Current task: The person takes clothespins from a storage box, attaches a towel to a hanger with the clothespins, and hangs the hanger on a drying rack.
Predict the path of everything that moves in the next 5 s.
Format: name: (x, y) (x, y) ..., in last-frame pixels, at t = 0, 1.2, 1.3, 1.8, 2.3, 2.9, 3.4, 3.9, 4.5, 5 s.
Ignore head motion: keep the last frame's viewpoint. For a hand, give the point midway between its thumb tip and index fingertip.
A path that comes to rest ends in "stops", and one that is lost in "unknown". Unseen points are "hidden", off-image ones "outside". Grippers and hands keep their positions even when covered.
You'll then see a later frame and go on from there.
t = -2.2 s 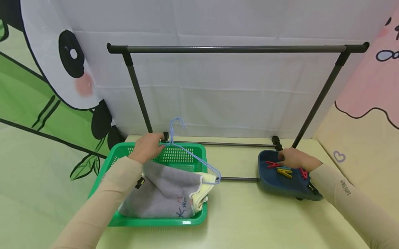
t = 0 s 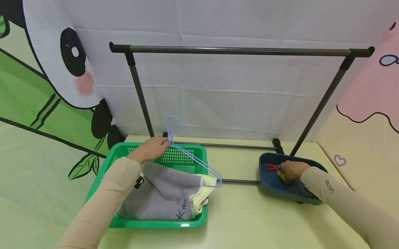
light blue wire hanger: (171, 144) (165, 134) (162, 133) (157, 126) (150, 118) (148, 110) (149, 101) (157, 101) (166, 107) (168, 111)
gray towel with lettering: (162, 194) (162, 192) (162, 191) (160, 190) (158, 185) (161, 181) (168, 174) (174, 173) (176, 175) (176, 176)
yellow clothespin: (282, 176) (279, 169) (278, 169) (280, 169) (275, 163) (271, 158) (265, 155) (255, 153) (244, 151) (231, 147)
left hand: (164, 144) (160, 136) (159, 133) (154, 126) (148, 118) (147, 108) (148, 99) (155, 100) (164, 107) (165, 111)
right hand: (281, 178) (277, 170) (276, 169) (275, 167) (270, 161) (265, 155) (258, 153) (250, 152) (239, 150) (227, 146)

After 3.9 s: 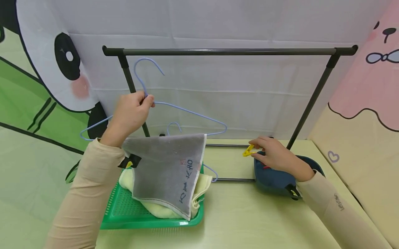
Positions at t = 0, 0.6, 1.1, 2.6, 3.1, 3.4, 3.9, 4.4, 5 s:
light blue wire hanger: (150, 102) (159, 108) (161, 111) (168, 117) (167, 116) stops
yellow clothespin: (248, 151) (236, 149) (224, 145) (208, 144) stops
left hand: (149, 101) (158, 108) (159, 111) (164, 118) (164, 117) stops
right hand: (244, 150) (232, 148) (221, 145) (203, 144) stops

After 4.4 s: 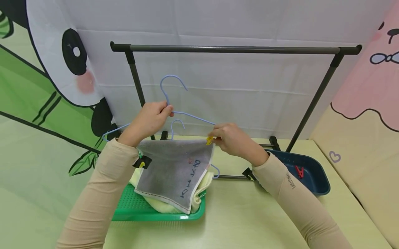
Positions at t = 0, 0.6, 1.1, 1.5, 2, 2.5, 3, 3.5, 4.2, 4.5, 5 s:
right hand: (204, 140) (205, 140) (211, 139) (224, 144) (244, 144) (257, 154) (264, 160) (263, 166) (258, 167) stops

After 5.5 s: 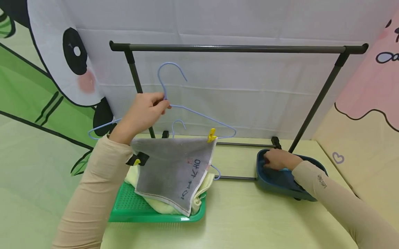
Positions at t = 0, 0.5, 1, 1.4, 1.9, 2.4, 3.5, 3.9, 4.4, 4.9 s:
light blue wire hanger: (168, 105) (161, 99) (159, 94) (166, 101) (170, 108) (174, 111) (181, 115) (184, 119) (183, 120) (185, 122)
yellow clothespin: (212, 136) (210, 132) (211, 127) (215, 128) (217, 131) (220, 132) (223, 136) (225, 139) (225, 140) (227, 142)
red clothespin: hidden hidden hidden hidden (259, 153) (250, 154) (220, 159) (206, 165) (195, 167) (186, 162)
left hand: (161, 107) (156, 100) (154, 97) (161, 104) (165, 112) (169, 115) (176, 118) (180, 122) (182, 124) (184, 125)
right hand: (260, 165) (259, 164) (259, 163) (256, 161) (250, 158) (239, 158) (212, 159) (201, 162) (193, 166) (184, 161)

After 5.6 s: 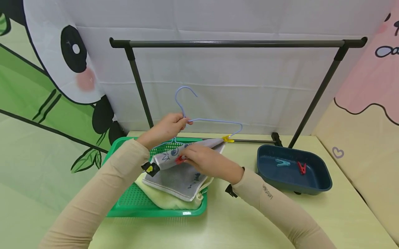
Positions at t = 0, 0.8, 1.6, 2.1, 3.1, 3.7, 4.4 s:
red clothespin: (180, 160) (173, 160) (171, 161) (171, 161) (171, 157) (170, 155) (169, 154)
right hand: (177, 159) (170, 160) (168, 160) (167, 160) (168, 158) (184, 152) (204, 139)

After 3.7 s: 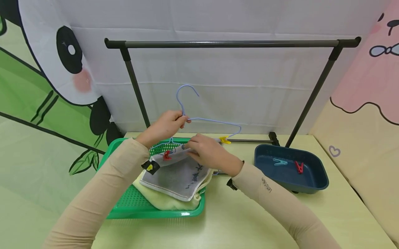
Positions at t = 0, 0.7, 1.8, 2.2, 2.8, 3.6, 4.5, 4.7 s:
light blue wire hanger: (185, 118) (185, 118) (185, 118) (181, 114) (183, 103) (192, 85) (214, 79) (217, 77)
gray towel with lettering: (177, 173) (179, 169) (180, 169) (180, 168) (184, 163) (194, 152) (215, 150) (220, 148)
yellow clothespin: (225, 140) hidden (223, 141) (220, 137) (222, 129) (233, 118) (252, 113) (256, 111)
red clothespin: (166, 156) (166, 154) (164, 152) (161, 148) (160, 137) (168, 124) (192, 121) (196, 120)
left hand: (181, 122) (180, 122) (181, 122) (177, 121) (170, 112) (162, 105) (171, 107) (175, 106)
right hand: (181, 152) (200, 139) (209, 124) (208, 121) (212, 112) (222, 97) (240, 89) (243, 86)

